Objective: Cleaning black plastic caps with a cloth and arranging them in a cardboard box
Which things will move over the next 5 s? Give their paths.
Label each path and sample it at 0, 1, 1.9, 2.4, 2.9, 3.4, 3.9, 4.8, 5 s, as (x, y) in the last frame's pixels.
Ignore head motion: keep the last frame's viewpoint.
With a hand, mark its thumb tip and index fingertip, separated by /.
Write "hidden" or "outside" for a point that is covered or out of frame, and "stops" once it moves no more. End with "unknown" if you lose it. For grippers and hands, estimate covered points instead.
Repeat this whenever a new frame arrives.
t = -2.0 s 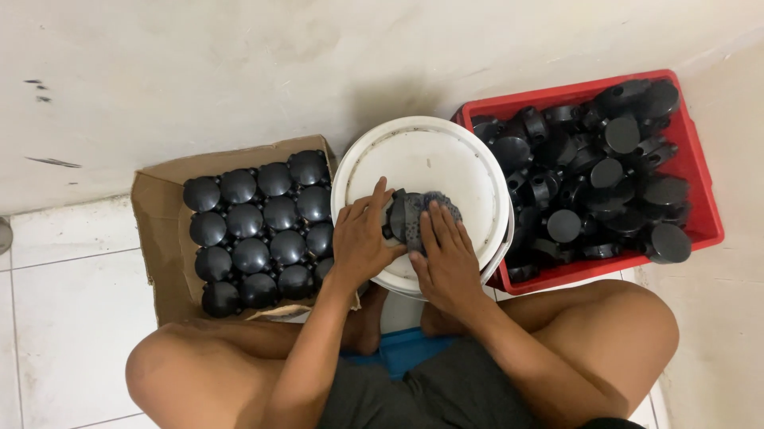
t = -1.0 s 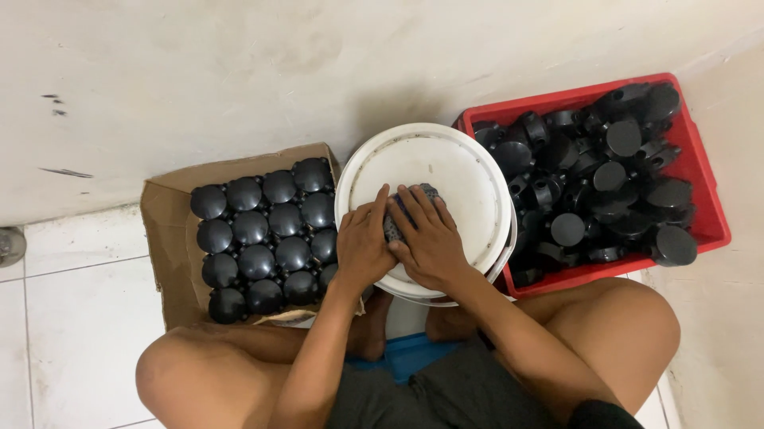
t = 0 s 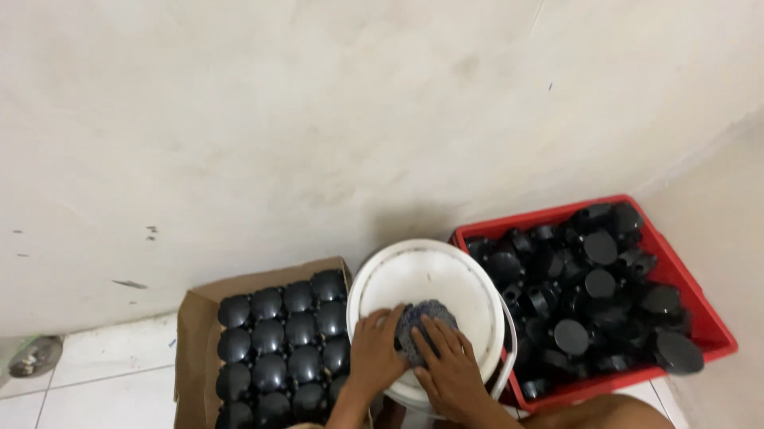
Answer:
right hand: (415, 365)/(412, 328) (410, 360)/(412, 326) (414, 357)/(412, 324) (413, 367)/(414, 330) (413, 368)/(409, 330) (410, 356)/(404, 323) (413, 345)/(411, 312) (410, 381)/(407, 345) (422, 370)/(421, 334)

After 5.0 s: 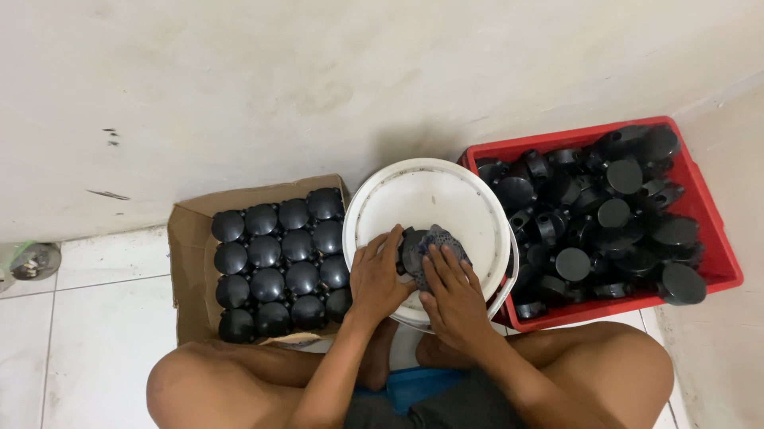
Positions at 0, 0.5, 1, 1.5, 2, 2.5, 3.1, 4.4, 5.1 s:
dark grey dotted cloth: (434, 253) (425, 249) (445, 245) (423, 241) (439, 245) (429, 261) (426, 244) stops
right hand: (419, 293)/(421, 258) (401, 303)/(399, 265) (421, 283)/(433, 245) (403, 285)/(406, 244) (421, 279)/(427, 243) (413, 315)/(408, 276) (404, 277)/(405, 238) (412, 276)/(416, 238) (405, 277)/(411, 238)

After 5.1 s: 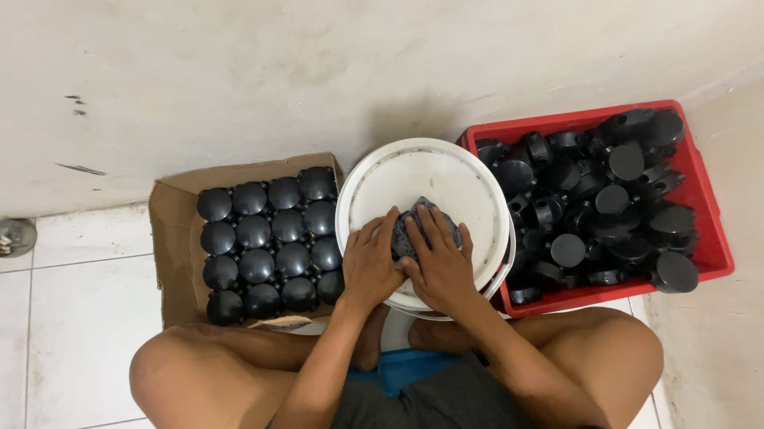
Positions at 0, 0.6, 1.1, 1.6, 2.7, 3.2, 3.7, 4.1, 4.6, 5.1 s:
dark grey dotted cloth: (421, 226) (434, 247) (435, 248) (421, 242) (421, 237) (419, 241) (417, 228) (463, 216) (418, 236) (419, 228)
right hand: (400, 258)/(408, 218) (414, 289)/(419, 247) (430, 287)/(426, 248) (406, 288)/(398, 254) (411, 270)/(410, 236) (403, 286)/(405, 250) (397, 267)/(402, 230) (462, 231)/(472, 200) (420, 273)/(423, 235) (397, 273)/(396, 237)

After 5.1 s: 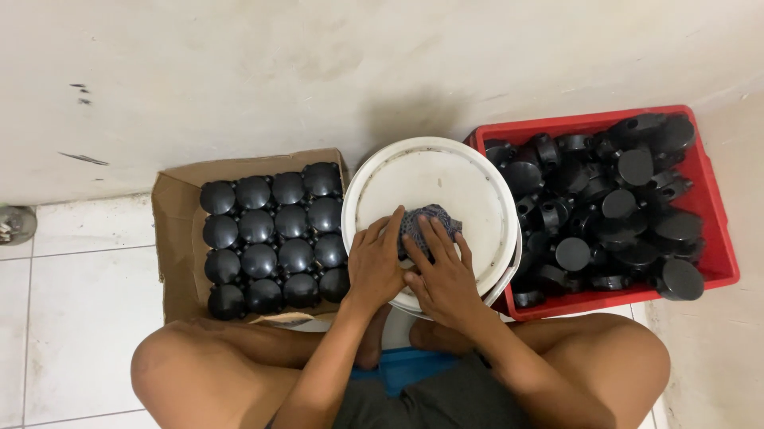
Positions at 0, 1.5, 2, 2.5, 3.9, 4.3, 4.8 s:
dark grey dotted cloth: (427, 229) (435, 234) (435, 248) (426, 237) (431, 248) (429, 225) (440, 234)
left hand: (403, 262)/(400, 206) (417, 266)/(404, 206) (413, 256)/(402, 204) (414, 258)/(400, 205) (415, 256)/(400, 206) (420, 265)/(402, 205) (425, 264)/(413, 213)
right hand: (404, 274)/(403, 237) (419, 276)/(423, 234) (416, 289)/(420, 250) (402, 290)/(403, 248) (408, 296)/(407, 256) (417, 256)/(423, 218) (435, 262)/(438, 230)

